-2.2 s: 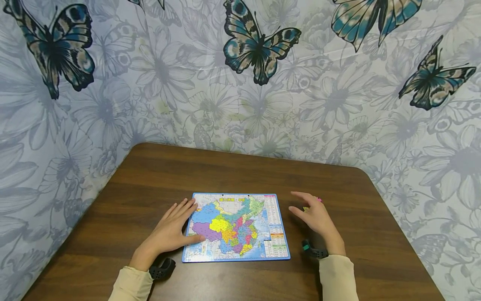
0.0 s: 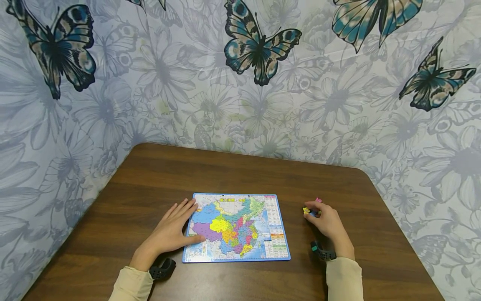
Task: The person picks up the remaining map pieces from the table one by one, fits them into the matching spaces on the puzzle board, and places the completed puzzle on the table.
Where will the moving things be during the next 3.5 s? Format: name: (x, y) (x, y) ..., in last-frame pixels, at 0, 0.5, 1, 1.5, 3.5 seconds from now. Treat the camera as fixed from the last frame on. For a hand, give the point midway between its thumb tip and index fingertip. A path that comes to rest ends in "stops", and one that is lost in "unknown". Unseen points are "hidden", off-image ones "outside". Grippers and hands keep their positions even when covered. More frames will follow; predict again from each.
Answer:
yellow map puzzle piece: (306, 211) (304, 208) (301, 205) (296, 205) (272, 208)
right hand: (306, 212) (305, 209) (302, 207) (297, 206) (272, 211)

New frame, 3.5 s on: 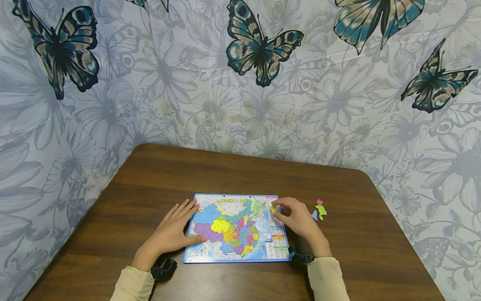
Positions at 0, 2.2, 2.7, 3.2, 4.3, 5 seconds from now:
yellow map puzzle piece: (274, 209) (250, 219) stops
right hand: (273, 212) (248, 222) (244, 223) stops

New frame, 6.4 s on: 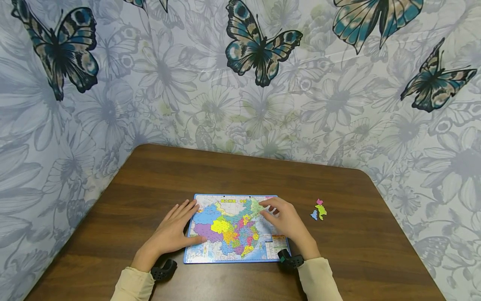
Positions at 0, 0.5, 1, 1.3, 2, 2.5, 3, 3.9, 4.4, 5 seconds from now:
right hand: (260, 212) (268, 208) (275, 205) (279, 204) (292, 200) (300, 198) (307, 199) (315, 204) (315, 209) (315, 214)

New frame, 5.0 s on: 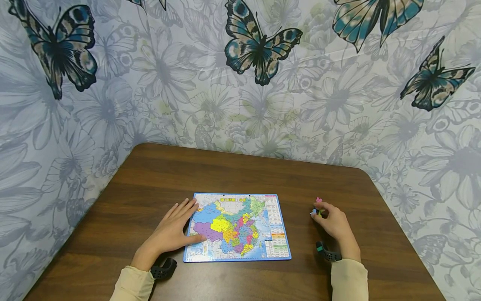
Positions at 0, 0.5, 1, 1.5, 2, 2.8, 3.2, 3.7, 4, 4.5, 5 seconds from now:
right hand: (314, 212) (314, 212) (312, 212) (310, 212) (307, 212) (323, 203) (321, 204) (319, 203) (319, 203) (314, 205) (312, 205)

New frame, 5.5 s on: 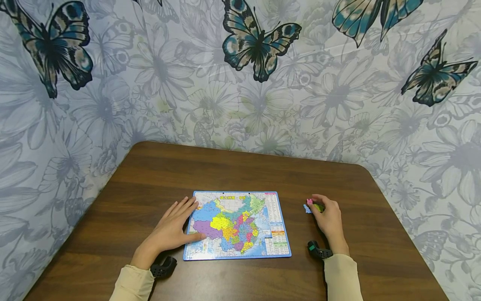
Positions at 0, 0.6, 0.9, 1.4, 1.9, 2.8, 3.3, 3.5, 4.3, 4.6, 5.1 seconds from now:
pink map puzzle piece: (310, 201) (308, 202) (307, 202) (306, 201) (305, 201) (301, 202) (293, 201) (289, 201) (281, 202) (279, 202) (271, 203)
right hand: (312, 202) (309, 203) (308, 203) (311, 202) (306, 202) (301, 202) (293, 200) (290, 201) (281, 202) (278, 203) (269, 206)

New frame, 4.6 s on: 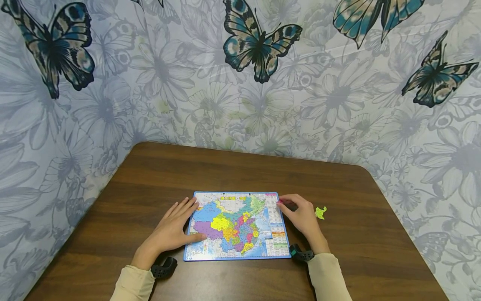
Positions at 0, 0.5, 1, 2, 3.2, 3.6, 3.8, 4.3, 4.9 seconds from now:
pink map puzzle piece: (280, 203) (271, 204) (265, 206) (256, 209) (252, 212) stops
right hand: (279, 204) (270, 207) (263, 209) (253, 212) (251, 216) stops

